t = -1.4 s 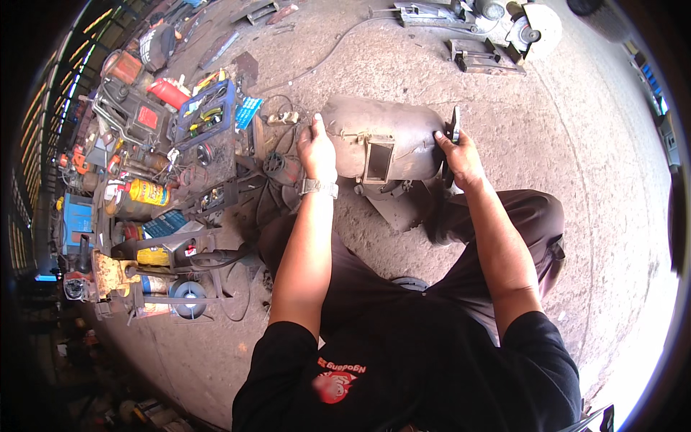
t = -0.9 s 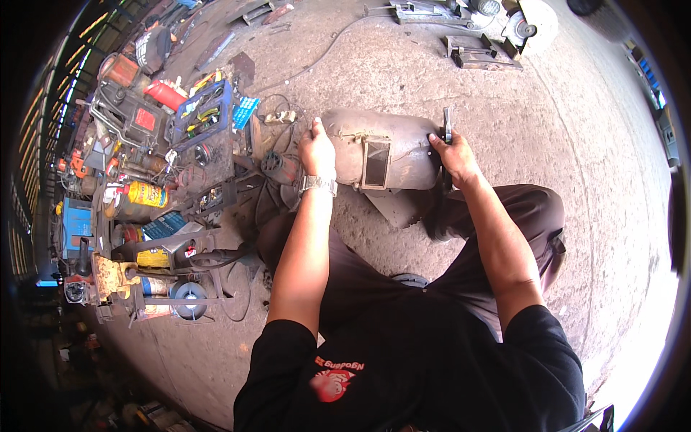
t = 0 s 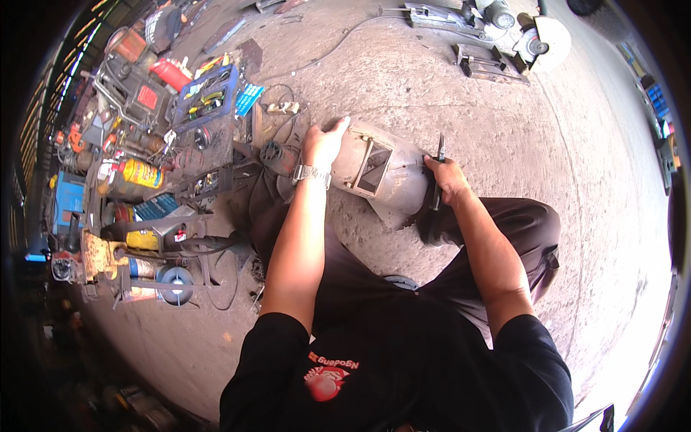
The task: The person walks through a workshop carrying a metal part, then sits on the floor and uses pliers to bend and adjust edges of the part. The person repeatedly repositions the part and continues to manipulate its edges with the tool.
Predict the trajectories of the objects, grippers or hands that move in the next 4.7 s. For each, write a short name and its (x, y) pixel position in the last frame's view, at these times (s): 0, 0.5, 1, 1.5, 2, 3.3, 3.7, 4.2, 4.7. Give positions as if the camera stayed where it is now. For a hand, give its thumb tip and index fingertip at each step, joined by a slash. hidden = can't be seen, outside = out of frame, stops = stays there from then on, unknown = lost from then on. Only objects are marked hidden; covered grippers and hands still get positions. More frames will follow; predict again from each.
worn gray-brown welding mask: (380, 170) (371, 172) (381, 150) (405, 160) (406, 168) (414, 129) (412, 131) (400, 134) (396, 135)
black-handled pliers: (438, 167) (430, 179) (444, 166) (442, 123) (439, 132) (457, 121) (453, 124) (453, 126) (447, 128)
left hand: (345, 119)/(324, 130) (346, 122)/(329, 133) (358, 125)/(330, 113) (368, 138)/(362, 115) (375, 149)/(367, 119) (370, 116)/(375, 107) (371, 118)/(374, 119) stops
right hand: (425, 156)/(425, 164) (417, 166)/(415, 176) (432, 153)/(431, 156) (428, 130)/(434, 116) (420, 131)/(425, 130) (437, 118)/(442, 113) (435, 120)/(440, 115) (434, 116)/(435, 118) (426, 123)/(427, 120)

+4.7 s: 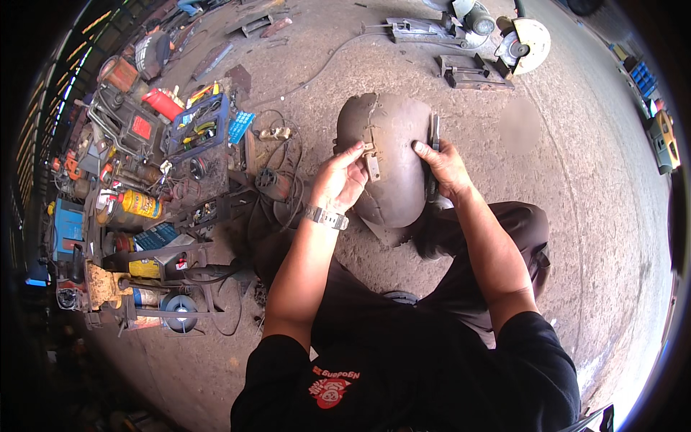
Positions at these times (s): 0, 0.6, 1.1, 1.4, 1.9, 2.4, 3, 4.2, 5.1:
worn gray-brown welding mask: (385, 158) (383, 156) (361, 148) (355, 146) (356, 145) (351, 147) (378, 159) stops
black-handled pliers: (434, 146) (430, 146) (415, 207) (401, 164) (399, 165) (398, 171) (423, 162) (425, 169) (444, 140)
left hand: (357, 144)/(365, 142) (360, 144)/(365, 142) (345, 142)/(348, 139) (342, 142)/(342, 140) (342, 139)/(349, 137) (335, 143)/(342, 142) (364, 151)/(366, 147) (371, 153)/(371, 147) (385, 158)/(383, 152)
right hand: (414, 144)/(414, 140) (419, 138)/(430, 140) (410, 193)/(402, 193) (402, 188)/(412, 141) (396, 188)/(406, 143) (391, 188)/(403, 162) (404, 158)/(419, 152) (407, 164)/(417, 161) (422, 142)/(438, 135)

